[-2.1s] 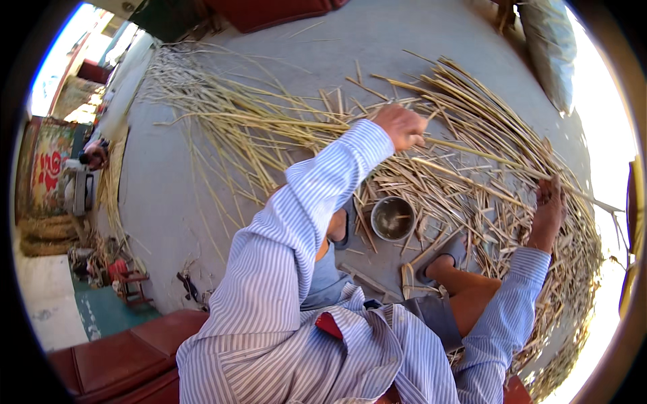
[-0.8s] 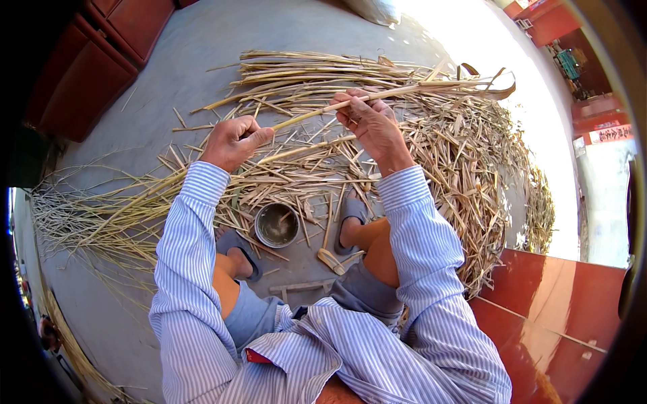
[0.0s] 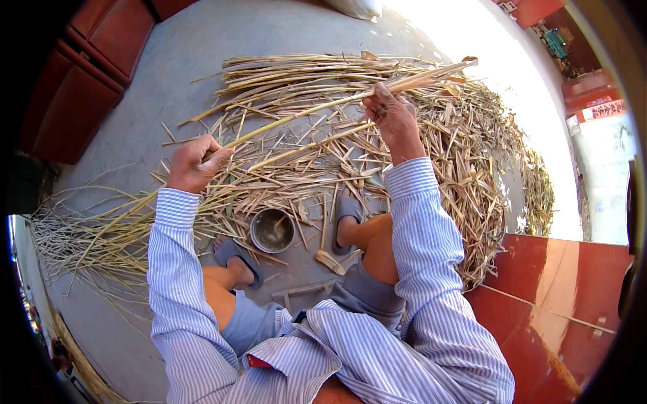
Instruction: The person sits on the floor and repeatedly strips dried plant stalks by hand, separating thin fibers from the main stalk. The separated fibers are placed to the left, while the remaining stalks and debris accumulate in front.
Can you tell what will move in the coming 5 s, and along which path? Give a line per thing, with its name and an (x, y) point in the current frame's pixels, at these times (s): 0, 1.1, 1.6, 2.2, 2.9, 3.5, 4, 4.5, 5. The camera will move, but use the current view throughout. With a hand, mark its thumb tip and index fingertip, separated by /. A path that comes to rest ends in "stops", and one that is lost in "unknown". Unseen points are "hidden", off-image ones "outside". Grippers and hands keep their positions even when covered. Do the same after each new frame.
thin yellow-green reed stalk: (258, 131) (267, 113) (277, 117) (255, 133) (234, 136) (262, 141) (267, 140) (239, 143) (262, 137)
left hand: (232, 153)/(218, 157) (247, 123)/(235, 129) (262, 131)/(248, 133) (231, 150)/(218, 156) (202, 158)/(191, 160) (252, 151)/(242, 151) (261, 152)/(247, 151) (230, 156)/(219, 156) (257, 144)/(245, 144)
right hand: (380, 85)/(376, 90) (351, 78)/(350, 89) (338, 93)/(332, 94) (393, 79)/(382, 78) (405, 83)/(402, 90) (360, 91)/(349, 91) (345, 90)/(341, 96) (353, 87)/(349, 94) (363, 88)/(355, 93)

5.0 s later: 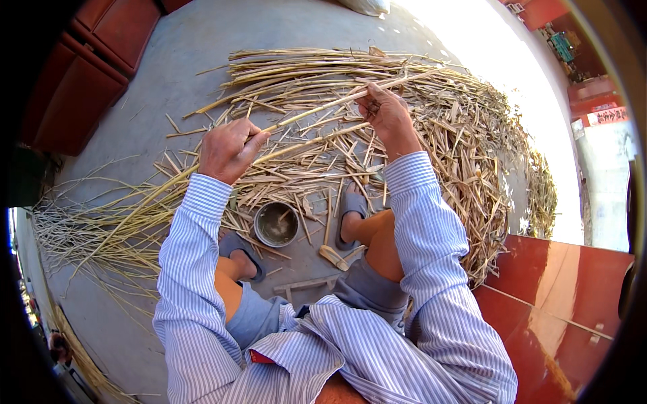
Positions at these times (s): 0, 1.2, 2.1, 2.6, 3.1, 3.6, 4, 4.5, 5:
thin yellow-green reed stalk: (271, 129) (252, 114) (273, 144) (296, 110) (281, 121) (262, 142) (258, 151) (256, 156) (271, 142)
left hand: (267, 136)/(254, 135) (242, 124)/(229, 130) (273, 152)/(259, 155) (295, 105)/(294, 116) (276, 125)/(271, 126) (260, 148)/(251, 147) (255, 158)/(247, 156) (255, 165)/(245, 162) (270, 148)/(263, 147)
right hand: (374, 84)/(366, 88) (328, 87)/(325, 86) (362, 72)/(355, 71) (324, 88)/(316, 84) (326, 83)/(320, 81) (390, 67)/(387, 74) (382, 82)/(371, 84) (351, 74)/(350, 83) (349, 76)/(346, 84)

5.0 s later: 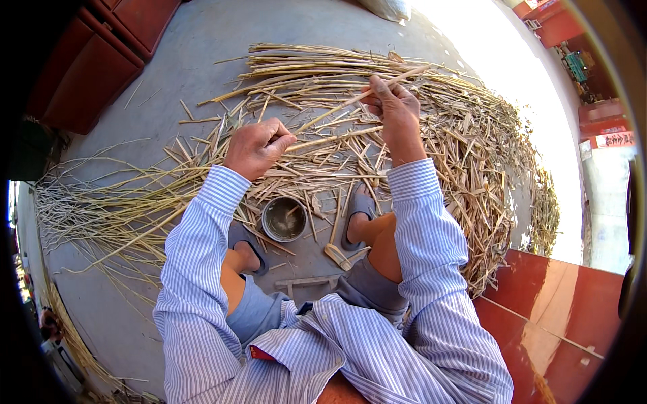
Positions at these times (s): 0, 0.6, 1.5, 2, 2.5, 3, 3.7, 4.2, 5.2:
thin yellow-green reed stalk: (293, 134) (280, 146) (270, 148) (182, 178) (117, 136) (133, 121) hidden hidden hidden
thick tan reed stalk: (349, 134) (349, 134) (349, 134) (349, 134) (349, 134) (349, 134) (349, 134) (349, 134) (394, 129)
left hand: (291, 140)/(284, 139) (277, 149)/(269, 147) (272, 155)/(263, 156) (251, 149)/(244, 146) (227, 110)/(225, 106) (265, 121)/(262, 113) (237, 155)/(230, 152) (226, 204)/(225, 184) (314, 142)/(292, 129)
right hand: (376, 77)/(372, 85) (362, 85)/(356, 87) (372, 79)/(366, 81) (395, 89)/(389, 91) (387, 117)/(381, 121) (394, 149)/(391, 155) (290, 168)/(299, 179) (321, 150)/(321, 153) (353, 114)/(343, 125)

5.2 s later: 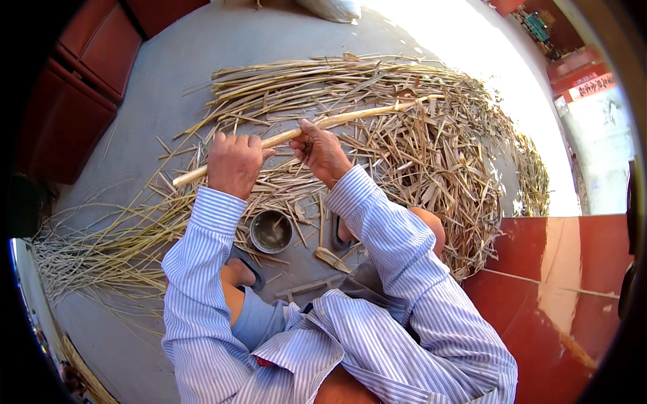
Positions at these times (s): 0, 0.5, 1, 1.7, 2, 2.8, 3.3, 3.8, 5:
thick tan reed stalk: (329, 122) (339, 100) (348, 108) (324, 94) (328, 90) (342, 87) (332, 94) (312, 90) (281, 126)
left hand: (272, 154)/(251, 146) (285, 123)/(241, 130) (292, 144)/(268, 145) (292, 111)/(278, 102) (272, 96)/(269, 97) (269, 90)/(220, 94) (229, 114)/(188, 127) (301, 101)/(267, 91) (151, 202)/(133, 207)
right hand: (306, 120)/(299, 132) (342, 100)/(328, 104) (343, 101)/(339, 106) (364, 85)/(349, 91) (376, 86)/(365, 86) (375, 85)/(366, 88) (397, 89)/(390, 85) (377, 87)/(365, 86) (405, 89)/(393, 90)

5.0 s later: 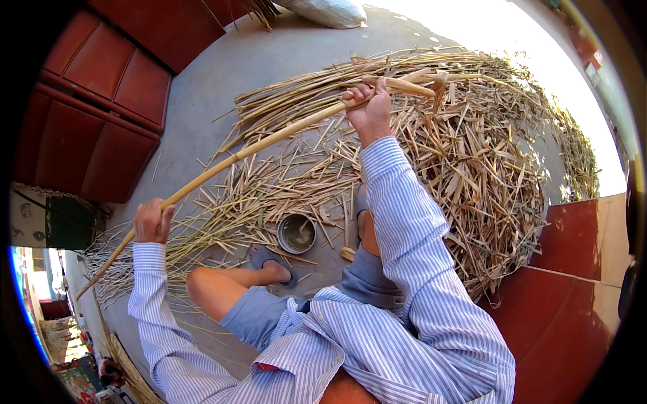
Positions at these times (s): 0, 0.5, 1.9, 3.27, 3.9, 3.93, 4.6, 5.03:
thick tan reed stalk: (278, 136) (286, 144) (273, 141) (273, 149) (272, 158) (273, 158) (261, 148) (280, 161)
left hand: (174, 205)/(163, 209) (201, 210)/(185, 218) (246, 176)/(225, 175) (215, 195)/(198, 205) (181, 233)/(173, 243) (182, 233)/(173, 243) (186, 232)/(174, 238) (202, 231)/(188, 241)
right hand: (385, 79)/(369, 83) (411, 90)/(393, 84) (377, 81)/(362, 84) (376, 77)/(360, 80) (376, 85)/(362, 90) (377, 83)/(364, 87) (396, 77)/(379, 80) (405, 73)/(386, 75)

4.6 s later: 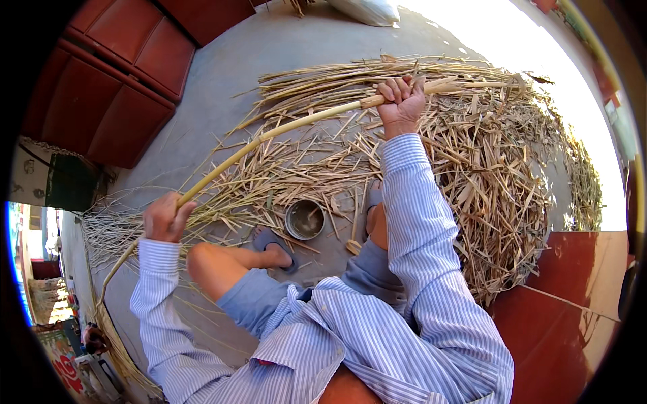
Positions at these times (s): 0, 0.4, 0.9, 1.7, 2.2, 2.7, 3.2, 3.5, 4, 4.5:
thick tan reed stalk: (288, 126) (304, 143) (296, 140) (257, 159) (289, 156) (289, 129) (296, 128) (296, 128) (294, 127) (284, 124)
left hand: (195, 203)/(181, 208) (210, 205)/(194, 213) (226, 194)/(212, 203) (188, 206)/(171, 213) (271, 181)/(251, 187) (250, 170)/(233, 181) (261, 168)/(244, 179) (246, 170)/(233, 185) (237, 172)/(223, 184) (245, 160)/(231, 172)
right hand: (426, 80)/(411, 79) (435, 78)/(417, 77) (372, 83)/(358, 87) (432, 76)/(422, 82) (403, 69)/(388, 75) (359, 79)/(337, 84) (342, 73)/(329, 89) (392, 59)/(378, 69) (393, 70)/(388, 74) (420, 86)/(412, 94)

